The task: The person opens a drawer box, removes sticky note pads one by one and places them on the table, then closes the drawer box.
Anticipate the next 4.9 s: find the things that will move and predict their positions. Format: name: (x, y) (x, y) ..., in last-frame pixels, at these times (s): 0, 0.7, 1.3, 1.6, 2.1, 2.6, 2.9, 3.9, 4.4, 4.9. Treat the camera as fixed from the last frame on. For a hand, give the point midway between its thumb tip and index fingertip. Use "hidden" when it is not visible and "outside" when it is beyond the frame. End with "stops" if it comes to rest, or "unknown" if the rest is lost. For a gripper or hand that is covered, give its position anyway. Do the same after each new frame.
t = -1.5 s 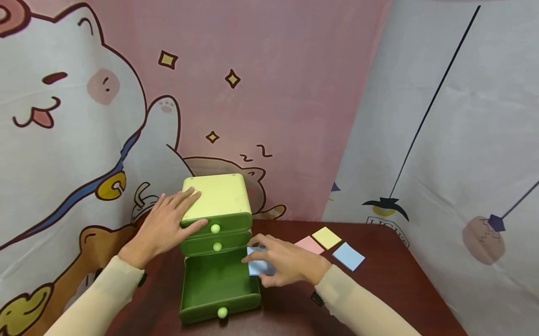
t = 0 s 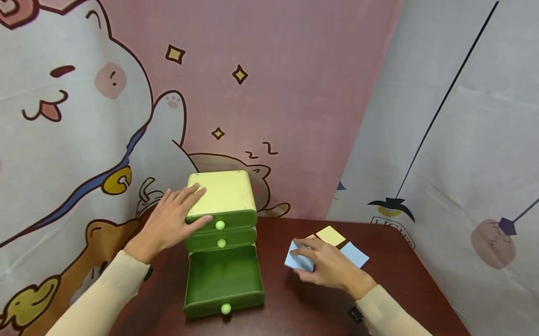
blue sticky note pad: (300, 258) (313, 260) (324, 261) (327, 263) (329, 264) (331, 266) stops
right hand: (300, 264) (315, 263) (326, 266) (330, 268) (333, 269) (333, 270) (333, 272) (334, 270) (330, 264) (318, 265)

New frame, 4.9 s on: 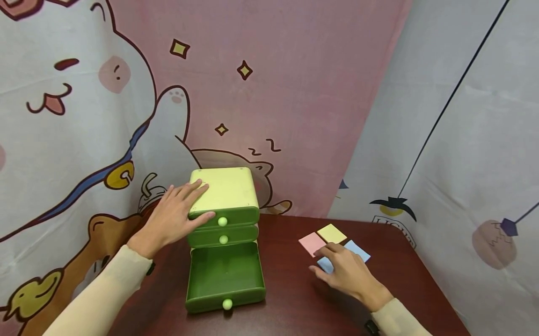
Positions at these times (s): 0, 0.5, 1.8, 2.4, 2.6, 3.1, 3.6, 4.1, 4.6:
green drawer with round knob: (225, 278) (225, 278) (225, 278) (225, 278) (225, 279) (225, 278) (223, 273) (221, 267) (224, 263)
right hand: (320, 263) (307, 266) (257, 295) (241, 310) (238, 312) (237, 309) (233, 301) (229, 298) (233, 290)

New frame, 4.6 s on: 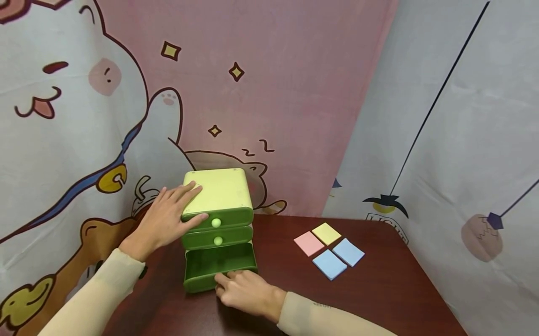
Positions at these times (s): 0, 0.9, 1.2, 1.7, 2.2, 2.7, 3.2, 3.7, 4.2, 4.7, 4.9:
green drawer with round knob: (220, 264) (220, 259) (219, 257) (219, 255) stops
right hand: (228, 290) (228, 276) (228, 272) (229, 269) (229, 267) (229, 266) (229, 265) (228, 266) (227, 267) (233, 267) (237, 266)

